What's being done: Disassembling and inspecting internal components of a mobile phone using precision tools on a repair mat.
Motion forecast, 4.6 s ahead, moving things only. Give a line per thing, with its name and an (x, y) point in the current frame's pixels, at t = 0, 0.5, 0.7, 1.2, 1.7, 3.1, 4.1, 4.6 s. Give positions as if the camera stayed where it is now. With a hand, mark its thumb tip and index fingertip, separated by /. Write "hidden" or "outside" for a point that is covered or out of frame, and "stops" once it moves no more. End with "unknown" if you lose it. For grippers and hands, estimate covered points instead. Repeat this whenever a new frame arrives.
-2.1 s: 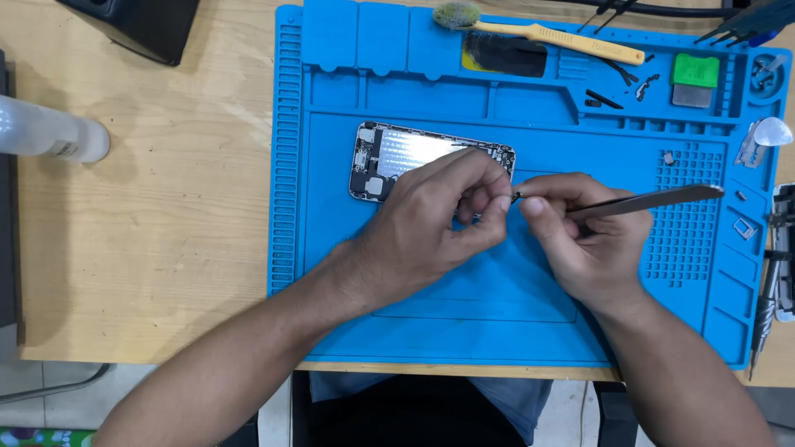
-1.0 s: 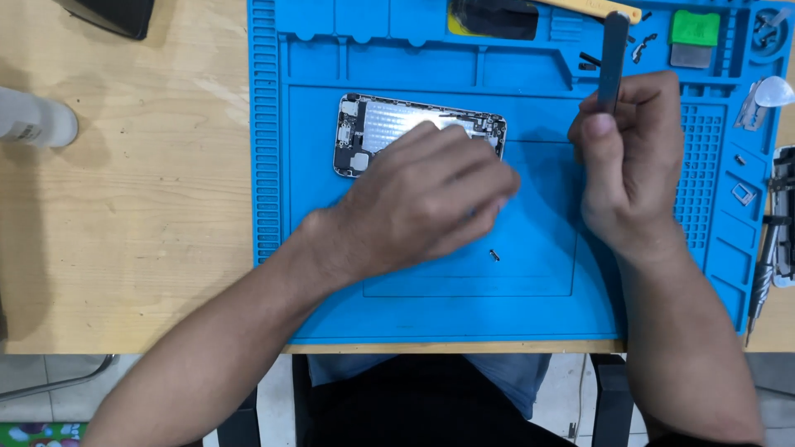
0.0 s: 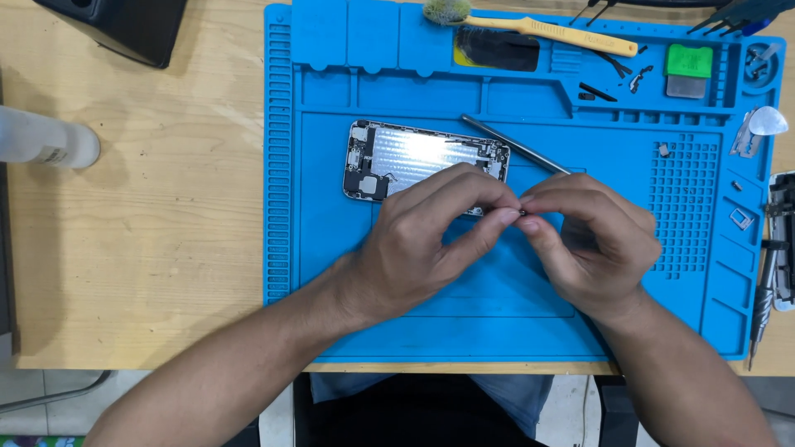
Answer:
long metal tweezers: (528, 153) (528, 153) (528, 153) (528, 153) hidden (653, 213) (532, 245) (645, 269)
tiny silver button piece: (522, 211) (543, 220) (534, 218) (519, 219) hidden hidden (493, 213) (507, 186)
tiny dark metal bracket: (523, 212) (546, 221) (536, 218) (520, 220) hidden (490, 226) stops
left hand: (513, 217)/(513, 208) (519, 245)/(531, 222) (512, 231)/(519, 218) (520, 220)/(504, 214) (512, 216)/(524, 202) (510, 196)/(531, 184) (493, 223)/(505, 206) (500, 193)/(505, 188)
right hand: (518, 220)/(527, 203) (540, 224)/(553, 216) (530, 216)/(542, 213) (518, 221)/(531, 215) (523, 204)/(524, 202) (554, 189)/(567, 175) (491, 228)/(501, 209) (602, 276)/(583, 219)

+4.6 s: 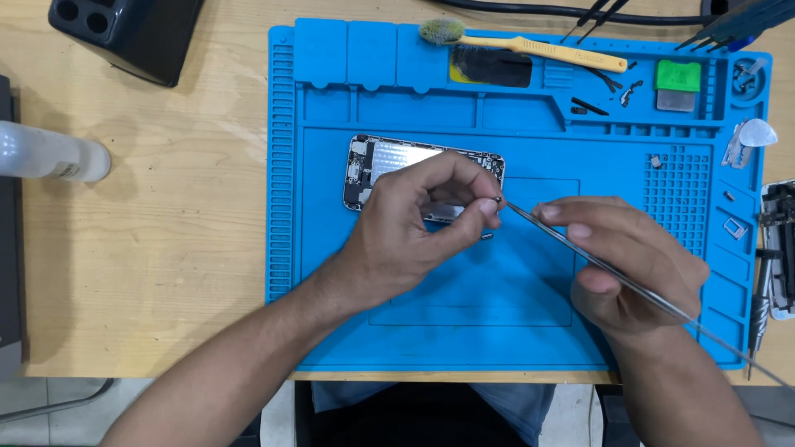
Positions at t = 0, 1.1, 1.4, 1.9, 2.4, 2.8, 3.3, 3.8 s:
long metal tweezers: (627, 281) (609, 312) (566, 321) (671, 259) outside outside outside outside
tiny silver button piece: (499, 200) (493, 198) (488, 188) (502, 207) hidden hidden hidden (720, 252)
left hand: (492, 207)/(497, 202) (488, 206)/(487, 201) (484, 198)/(485, 193) (498, 215)/(496, 212) (518, 230)/(527, 229) (668, 298)/(706, 308) (714, 268)/(717, 266) (720, 261)/(765, 244)
right hand: (592, 287)/(574, 232) (564, 305)/(552, 268) (510, 274)/(515, 250) (637, 249)/(616, 212) outside outside/(791, 283) outside outside/(794, 380)

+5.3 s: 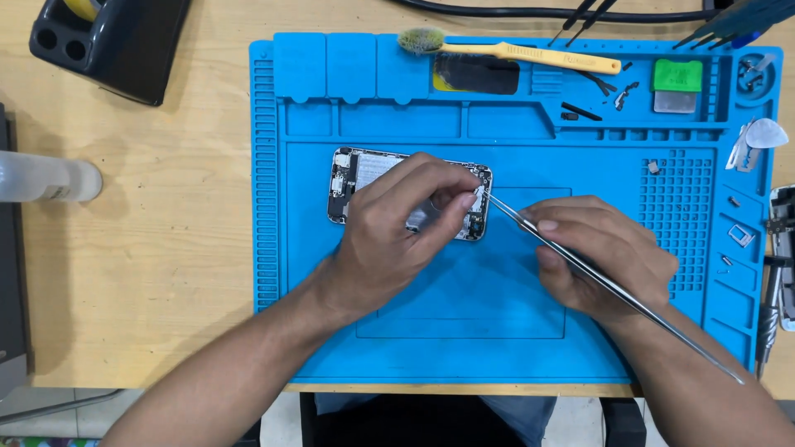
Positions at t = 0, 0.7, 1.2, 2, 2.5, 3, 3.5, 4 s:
long metal tweezers: (605, 281) (602, 290) (593, 292) (614, 284) (624, 262) (705, 210) outside outside
left hand: (472, 199)/(476, 182) (473, 200)/(477, 186) (475, 204)/(481, 184) (484, 197)/(485, 185) (475, 187)/(480, 183) (463, 177)/(464, 172) (532, 253)/(538, 251) (745, 293)/(745, 295)
right hand: (536, 245)/(539, 229) (533, 246)/(535, 229) (527, 248)/(528, 232) (543, 236)/(544, 225) (533, 223)/(535, 212) (603, 196)/(589, 194) outside outside

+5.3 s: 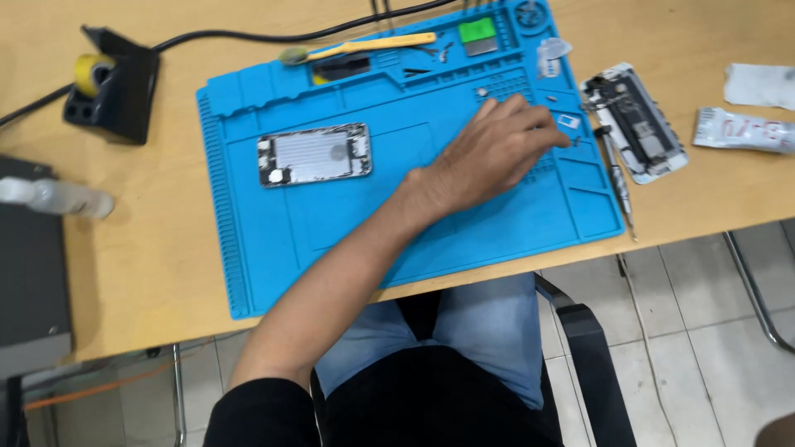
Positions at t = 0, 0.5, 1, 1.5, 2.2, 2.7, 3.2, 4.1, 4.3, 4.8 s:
open phone housing: (314, 155) (322, 152) (315, 162) (338, 178) (350, 210) (349, 212) (336, 226) (371, 198) stops
long metal tweezers: hidden hidden hidden (457, 100) (430, 92) (437, 91) (433, 87) (405, 112) (394, 128) (388, 134)
left hand: (546, 143)/(554, 149) (314, 189)/(304, 120) (279, 144)/(278, 109) (324, 210)/(309, 142) (331, 223)/(296, 218) (343, 200)/(333, 138) (338, 211)/(310, 169) (299, 154)/(306, 152) (308, 161)/(313, 152) (314, 167)/(317, 154)

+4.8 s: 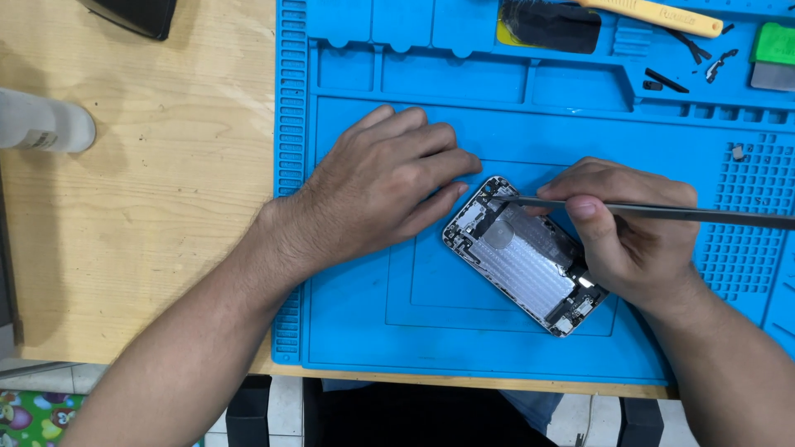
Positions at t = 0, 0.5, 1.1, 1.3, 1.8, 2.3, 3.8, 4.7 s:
long metal tweezers: (646, 211) (649, 180) (648, 174) (643, 170) (646, 163) (645, 165) (464, 385) (666, 216)
left hand: (465, 187)/(474, 166) (464, 189)/(472, 166) (467, 189)/(472, 167) (467, 190)/(472, 168) (467, 192)/(477, 168) (467, 231)/(470, 210) (467, 206)/(460, 206) (455, 263)/(505, 152)
right hand: (574, 198)/(546, 193) (582, 181)/(548, 178) (582, 174)/(547, 174) (582, 169)/(546, 173) (584, 167)/(545, 176) (581, 170)/(543, 178) (483, 373)/(487, 351) (644, 210)/(599, 190)

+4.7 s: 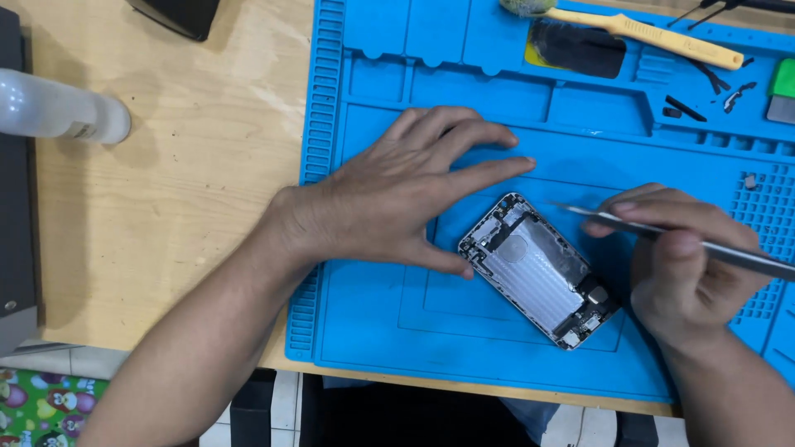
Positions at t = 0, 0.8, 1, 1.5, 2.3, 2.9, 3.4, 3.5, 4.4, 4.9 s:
open phone housing: (539, 271) (556, 237) (565, 236) (558, 223) stops
long metal tweezers: (683, 242) (702, 264) (714, 295) (620, 347) (656, 261) (656, 256) (665, 267) (661, 311) (644, 272) (646, 273)
left hand: (471, 273)/(529, 170) (482, 257)/(519, 165) (486, 247)/(519, 175) (486, 238)/(526, 159) (473, 239)/(514, 146) (473, 238)/(514, 146) (475, 237)/(515, 147) (476, 238)/(514, 149) (483, 242)/(518, 150) (492, 223)/(527, 169)
right hand: (662, 236)/(617, 212) (695, 275)/(650, 230) (740, 332)/(679, 282) (552, 299)/(548, 273) (564, 254)/(553, 236) (561, 249)/(549, 233) (564, 253)/(553, 240) (555, 274)/(547, 258) (559, 255)/(534, 240) (561, 255)/(536, 240)

